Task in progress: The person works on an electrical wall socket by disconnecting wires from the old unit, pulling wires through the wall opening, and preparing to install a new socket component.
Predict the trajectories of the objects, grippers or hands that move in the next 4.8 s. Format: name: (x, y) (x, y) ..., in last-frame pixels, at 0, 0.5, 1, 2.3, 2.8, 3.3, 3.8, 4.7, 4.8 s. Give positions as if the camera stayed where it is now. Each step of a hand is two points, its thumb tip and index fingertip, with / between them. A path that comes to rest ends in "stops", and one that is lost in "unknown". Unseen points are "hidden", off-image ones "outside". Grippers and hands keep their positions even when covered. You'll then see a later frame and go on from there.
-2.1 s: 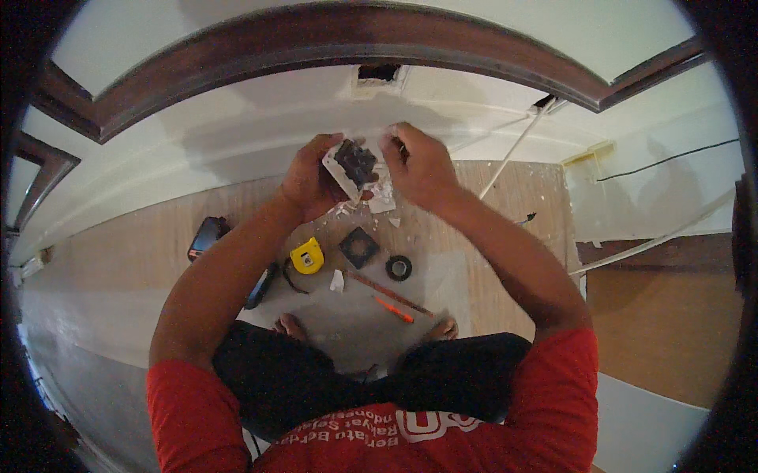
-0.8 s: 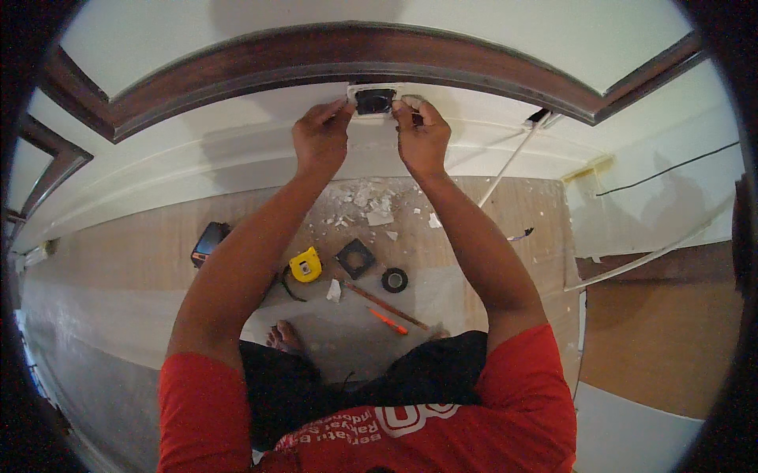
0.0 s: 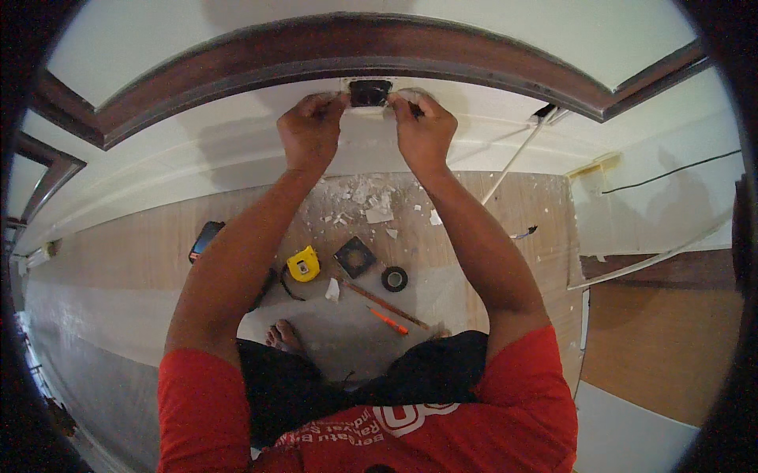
black socket with white square frame: (370, 93) (367, 91) (363, 90) (355, 87) (360, 88) stops
reddish-brown hacksaw blade: (385, 305) (385, 305) (385, 305) (367, 305) (371, 304) (371, 304) (362, 298) (358, 296) (355, 296)
orange screwdriver: (388, 320) (388, 320) (388, 320) (396, 339) (377, 339) stops
left hand: (345, 98)/(338, 102) (348, 92)/(350, 100) (356, 83)/(356, 89) (367, 80)/(343, 97) (362, 73)/(343, 92) (367, 81)/(355, 96) (373, 82)/(334, 104) (364, 85)/(337, 105) (363, 86)/(343, 103)
right hand: (398, 99)/(399, 96) (389, 96)/(392, 98) (391, 106)/(391, 101) (380, 316)/(375, 306) (373, 315)/(374, 312) (372, 319)/(379, 311) (366, 308)/(367, 296) (365, 305)/(363, 299) (365, 307)/(363, 301)

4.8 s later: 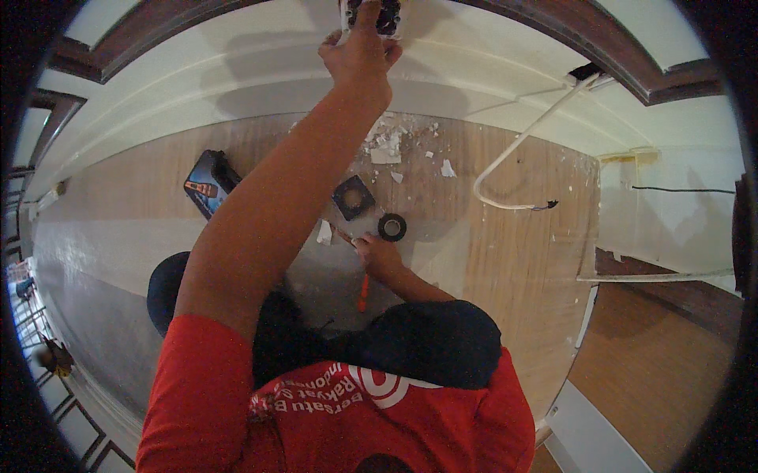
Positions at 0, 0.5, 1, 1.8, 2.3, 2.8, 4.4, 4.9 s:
black socket with white square frame: (372, 14) (381, 14) (378, 27) (307, 143) (314, 159) (312, 163) (289, 156) (289, 156)
reddish-brown hacksaw blade: (352, 240) (358, 242) (390, 218) (417, 19) (421, 6) outside (414, 5) (417, 18)
left hand: (372, 6)/(353, 27) (365, 9)/(362, 24) (354, 6)/(375, 18) (326, 158)/(319, 126) (318, 181)/(320, 147) (315, 182)/(318, 150) (427, 8)/(442, 12) (414, 2)/(429, 6)
right hand: (360, 253)/(359, 247) (366, 254)/(364, 248) (389, 227)/(387, 213) (450, 37)/(462, 34) (442, 16)/(469, 30) (440, 7)/(470, 18) stops

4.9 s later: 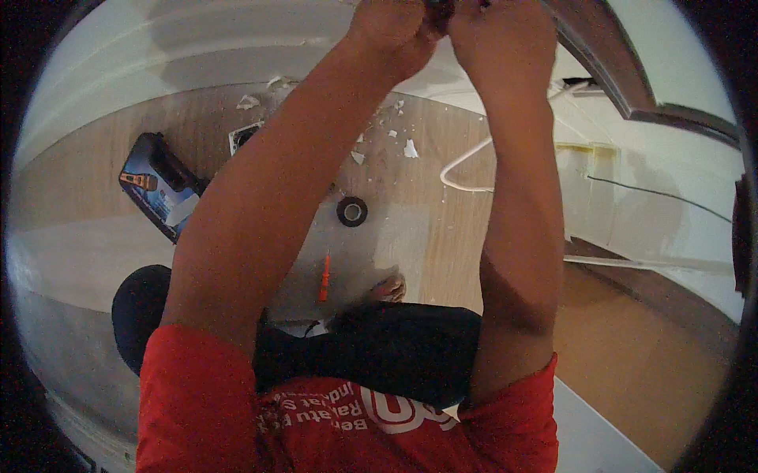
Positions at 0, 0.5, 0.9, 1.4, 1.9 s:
reddish-brown hacksaw blade: (455, 3) (450, 16) (447, 27) (418, 21) (417, 19)
left hand: outside outside (432, 14)/(444, 22) (407, 14)/(417, 17) (401, 19)/(410, 18)
right hand: outside/(486, 11) outside/(478, 6) (447, 24)/(453, 48) (421, 23)/(431, 43) (423, 25)/(432, 38)

